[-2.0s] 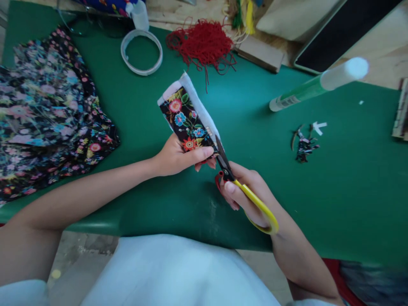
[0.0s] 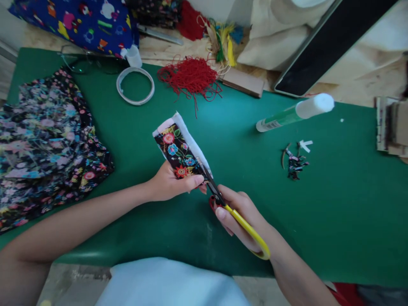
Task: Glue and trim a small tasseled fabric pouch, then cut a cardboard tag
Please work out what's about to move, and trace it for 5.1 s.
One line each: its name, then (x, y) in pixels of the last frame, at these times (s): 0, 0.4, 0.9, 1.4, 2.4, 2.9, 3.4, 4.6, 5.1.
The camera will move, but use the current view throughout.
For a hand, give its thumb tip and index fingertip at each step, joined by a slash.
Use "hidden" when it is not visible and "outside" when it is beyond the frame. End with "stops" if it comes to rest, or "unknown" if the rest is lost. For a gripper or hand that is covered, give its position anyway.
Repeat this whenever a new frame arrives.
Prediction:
scissors with yellow and red handles: (225, 205) (226, 206) (226, 208) (225, 206) (224, 205) (223, 204) (228, 199) (233, 197) (235, 200)
left hand: (213, 183)/(202, 185) (210, 179)/(203, 185) (210, 180)/(203, 183) (211, 180)/(204, 183) (209, 177)/(202, 184) (189, 160)/(191, 163) (199, 162)/(198, 161) (203, 163)/(196, 155) (203, 164)/(193, 152)
right hand: (210, 208)/(223, 210) (211, 209)/(222, 211) (209, 210)/(221, 212) (210, 209)/(221, 212) (205, 209)/(220, 210) (206, 218)/(225, 208) (217, 214)/(229, 205) (215, 210)/(240, 204) (217, 214)/(240, 206)

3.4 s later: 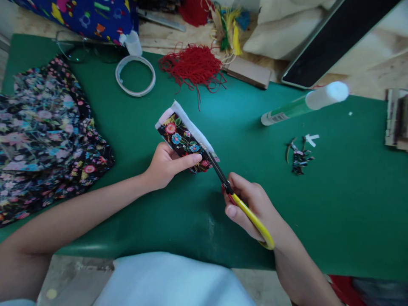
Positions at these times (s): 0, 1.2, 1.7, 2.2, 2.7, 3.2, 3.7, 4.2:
small fabric pouch, black floral and blue print: (185, 140) (187, 139) (188, 140) (194, 146) (195, 148) (196, 152) stops
left hand: (202, 155)/(201, 154) (206, 156)/(199, 149) (206, 157)/(196, 146) (210, 167)/(203, 155) (212, 167)/(206, 161) (216, 180)/(209, 167) (214, 172)/(210, 166) (214, 173)/(207, 168)
right hand: (221, 208)/(233, 200) (219, 205)/(243, 198) (221, 208)/(244, 201) (215, 210)/(235, 200) (229, 212)/(232, 200) (226, 214)/(230, 202) (222, 213)/(230, 204) (226, 210)/(228, 205)

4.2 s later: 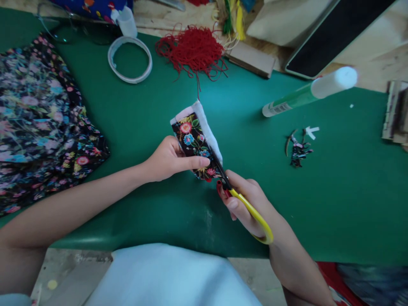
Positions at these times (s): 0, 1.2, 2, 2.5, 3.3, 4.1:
small fabric pouch, black floral and blue print: (196, 143) (196, 142) (206, 157) (204, 157) (191, 138) (201, 150)
scissors with yellow and red handles: (231, 190) (231, 188) (239, 184) (243, 178) (232, 186) (232, 188)
left hand: (215, 164)/(207, 159) (215, 163)/(207, 156) (213, 177)/(208, 175) (212, 156)/(208, 153) (196, 126)/(191, 128) (208, 152)/(202, 148)
right hand: (226, 201)/(227, 197) (225, 198)/(228, 196) (207, 186)/(238, 180) (216, 179)/(246, 177) (213, 198)/(239, 189) (219, 201)/(233, 190)

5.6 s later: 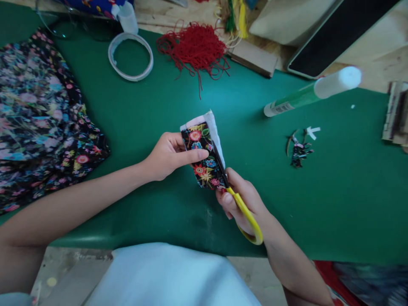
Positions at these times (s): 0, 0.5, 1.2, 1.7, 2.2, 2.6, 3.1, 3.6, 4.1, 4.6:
small fabric pouch, black floral and blue print: (203, 153) (203, 153) (203, 153) (203, 154) (206, 156) (204, 154) (205, 162) (206, 164) (209, 170) (210, 173)
left hand: (212, 153)/(206, 152) (211, 153)/(208, 153) (213, 154)/(207, 154) (213, 155)/(208, 154) (213, 161)/(208, 157) (207, 140)/(207, 138) (209, 147)/(206, 146) (206, 149)/(206, 149) (211, 160)/(213, 158) (216, 163)/(211, 161)
right hand: (220, 196)/(222, 192) (220, 194)/(224, 193) (219, 196)/(222, 194) (218, 197)/(220, 194) (221, 199)/(226, 192) (221, 195)/(228, 191) (218, 200)/(231, 193) (235, 212)/(231, 196) (234, 215)/(224, 195) (233, 211)/(222, 197)

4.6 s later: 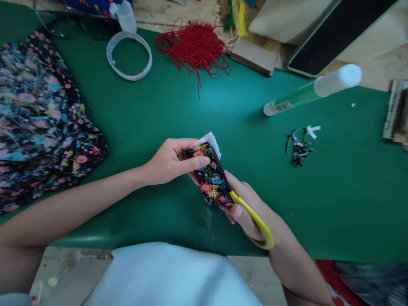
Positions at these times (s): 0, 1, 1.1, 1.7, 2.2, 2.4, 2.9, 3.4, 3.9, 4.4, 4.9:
left hand: (215, 162)/(211, 160) (215, 160)/(210, 160) (215, 160)/(209, 160) (215, 160)/(209, 160) (210, 151)/(208, 160) (211, 152)/(207, 162) (216, 161)/(203, 173) (219, 161)/(204, 174) (214, 167)/(206, 177) (210, 164)/(205, 177) (212, 163)/(201, 176)

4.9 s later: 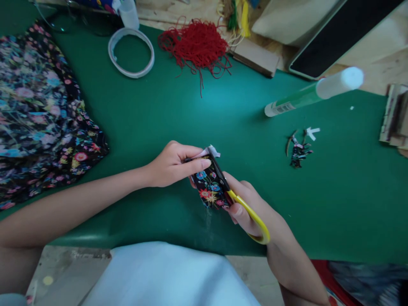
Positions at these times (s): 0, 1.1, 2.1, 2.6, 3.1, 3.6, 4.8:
small fabric pouch, black floral and blue print: (209, 179) (200, 183) (217, 174) (221, 160) (223, 162) (224, 159) (213, 153)
scissors with yellow and red handles: (230, 192) (241, 177) (261, 178) (257, 182) (258, 187) (252, 190) (245, 192)
left hand: (213, 162)/(202, 176) (215, 151)/(189, 168) (204, 153)/(221, 144) (222, 170)/(204, 179) (222, 175)/(200, 185) (217, 174)/(199, 184) (212, 157)/(198, 172)
right hand: (231, 208)/(221, 196) (241, 191)/(233, 187) (229, 189)/(239, 171) (221, 178)/(246, 172) (221, 179)/(245, 178) (215, 184)/(240, 180) (212, 187)/(238, 179)

